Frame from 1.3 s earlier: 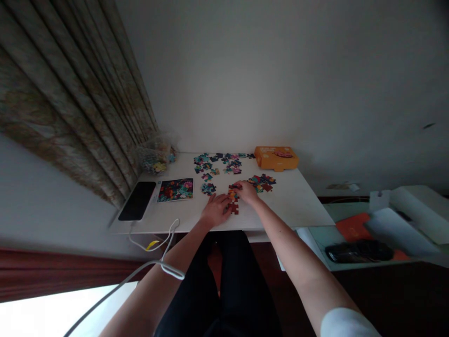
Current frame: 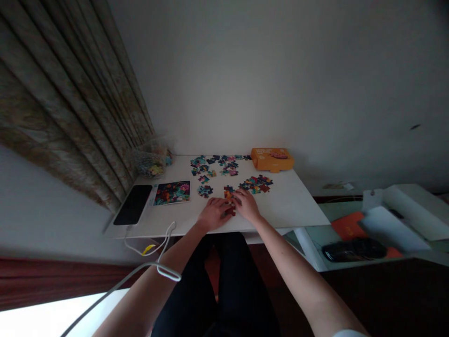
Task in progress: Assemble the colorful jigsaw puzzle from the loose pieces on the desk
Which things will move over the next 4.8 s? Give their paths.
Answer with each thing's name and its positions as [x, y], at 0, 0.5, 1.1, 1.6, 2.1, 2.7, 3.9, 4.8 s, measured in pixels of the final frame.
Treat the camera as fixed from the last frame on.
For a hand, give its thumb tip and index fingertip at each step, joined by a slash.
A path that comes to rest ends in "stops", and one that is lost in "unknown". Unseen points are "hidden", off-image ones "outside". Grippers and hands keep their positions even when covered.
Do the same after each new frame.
red puzzle piece with dark tabs: [229, 210] [214, 205] [213, 206] [213, 206] [213, 206] [213, 206] [218, 196] [222, 192]
left hand: [230, 215]/[234, 209] [208, 211]/[219, 208] [205, 194]/[205, 186] [198, 190]/[201, 184] [203, 193]/[202, 187] [203, 193]/[206, 185] [214, 201]/[219, 195] [221, 200]/[226, 194]

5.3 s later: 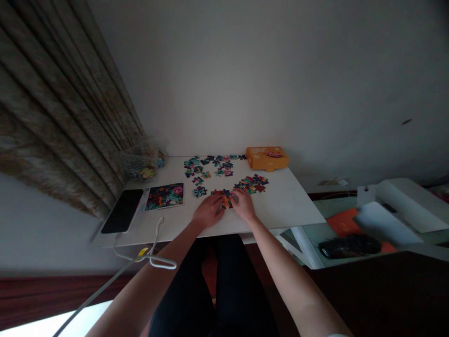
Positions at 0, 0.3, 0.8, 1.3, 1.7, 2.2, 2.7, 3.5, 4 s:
dark green puzzle piece: [239, 185] [239, 185] [239, 188] [229, 182] [215, 187] stops
right hand: [230, 197]/[228, 195] [252, 191]/[249, 189] [238, 192]/[239, 186] [229, 183]/[228, 179] [213, 186]/[213, 183] [215, 189]/[211, 188] [238, 190]/[236, 190] [258, 191]/[260, 186] [258, 191]/[263, 186]

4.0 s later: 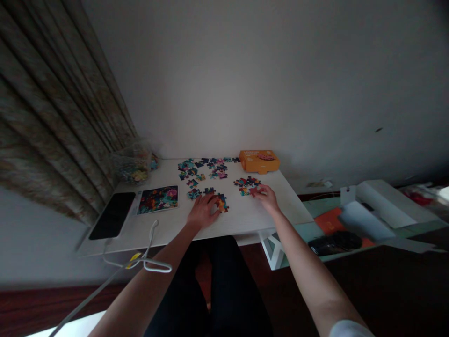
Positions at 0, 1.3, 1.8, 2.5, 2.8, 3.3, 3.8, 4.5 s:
red puzzle piece: [255, 192] [219, 202] [209, 211] [207, 211] [207, 213] [205, 218] [212, 208] hidden
left hand: [219, 209]/[220, 199] [218, 210]/[217, 199] [210, 218]/[209, 204] [213, 216]/[205, 205] [203, 220]/[210, 211] [201, 223]/[207, 214] [209, 215]/[214, 210] [213, 217]/[220, 209]
right hand: [252, 192]/[256, 188] [226, 201]/[221, 199] [224, 203]/[218, 200] stops

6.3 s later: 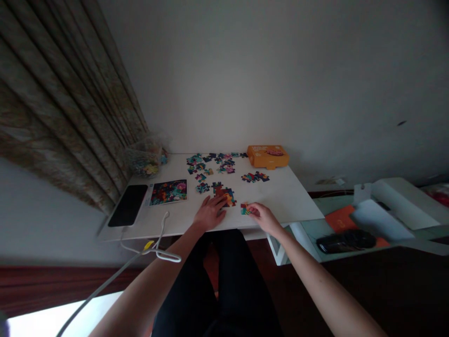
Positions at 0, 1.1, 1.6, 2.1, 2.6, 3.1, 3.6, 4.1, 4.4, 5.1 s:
orange and green puzzle piece: [246, 209] [232, 213] [230, 212] [232, 211] [232, 216] stops
red and teal puzzle piece: [255, 178] [255, 178] [255, 178] [255, 178] hidden hidden hidden [258, 179] [260, 179] [225, 203]
left hand: [224, 212]/[228, 202] [222, 211]/[228, 202] [222, 211]/[229, 201] [228, 217]/[231, 206] [228, 218]/[230, 209] [228, 216]/[228, 210] [225, 211]/[227, 202] [218, 204]/[222, 200] [206, 198]/[208, 195] [221, 208]/[224, 195]
right hand: [249, 214]/[246, 211] [235, 218]/[228, 213] [233, 217]/[226, 211] [236, 207]/[232, 203] [245, 180]/[244, 171] [245, 182]/[244, 178] [252, 185]/[253, 179] [256, 181]/[261, 180] [257, 182]/[261, 178] [225, 208]/[222, 199]

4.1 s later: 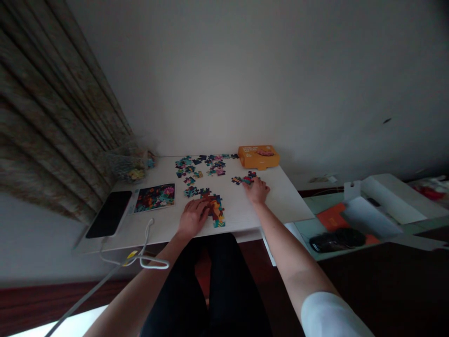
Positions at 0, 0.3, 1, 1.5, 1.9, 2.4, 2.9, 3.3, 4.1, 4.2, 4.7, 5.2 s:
red and teal puzzle piece: [248, 181] [249, 181] [208, 209] [197, 210] [193, 213] [191, 213] [190, 214] [193, 211] stops
teal patterned puzzle piece: [191, 192] [191, 192] [191, 192] [191, 192] [191, 192] [191, 192] [191, 192] [191, 192] [197, 200] [197, 204] [212, 218] [212, 219]
left hand: [206, 208]/[210, 204] [194, 202]/[196, 199] [209, 213]/[212, 199] [201, 212]/[203, 205] [196, 217]/[200, 211] [193, 216]/[200, 212] [194, 218]/[203, 214] [193, 207]/[196, 199] [193, 205]/[197, 194] [193, 208]/[198, 197] [210, 226]/[216, 220] [213, 229]/[219, 218]
right hand: [246, 182]/[251, 181] [248, 183]/[251, 179] [213, 212]/[210, 203] [214, 207]/[211, 199] [214, 207]/[211, 199] [214, 207]/[211, 199] [214, 207]/[211, 199] [216, 207]/[214, 199] [211, 210]/[213, 198] [211, 211]/[213, 198] [215, 204]/[213, 197] [214, 205]/[214, 197]

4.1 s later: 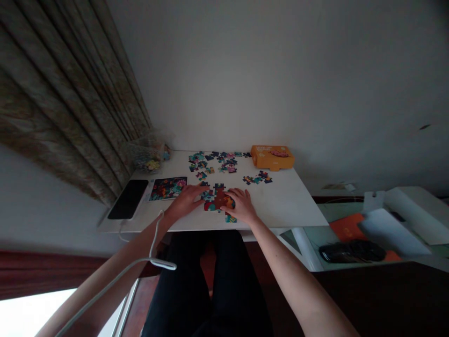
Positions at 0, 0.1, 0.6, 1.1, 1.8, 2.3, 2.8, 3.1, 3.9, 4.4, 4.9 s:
teal patterned puzzle piece: [208, 195] [208, 198] [221, 214] stops
dark navy puzzle piece: [205, 185] [205, 185] [205, 185] [205, 185] [205, 186] [208, 185] [233, 192] [234, 193] [231, 184] stops
left hand: [203, 199]/[208, 189] [204, 202]/[209, 192] [219, 221]/[225, 216] [221, 224]/[228, 214] [207, 199]/[211, 191] [205, 192]/[207, 185] [229, 199]/[232, 192] [230, 204]/[232, 195] [229, 211]/[230, 203] stops
right hand: [221, 206]/[224, 194] [221, 207]/[223, 194] [225, 200]/[223, 193] [224, 201]/[224, 193] [225, 199]/[226, 192] [229, 195]/[230, 192] [236, 192]/[236, 191] [237, 193]/[237, 188] [232, 184]/[232, 180] [229, 189]/[226, 186] [229, 194]/[225, 190]

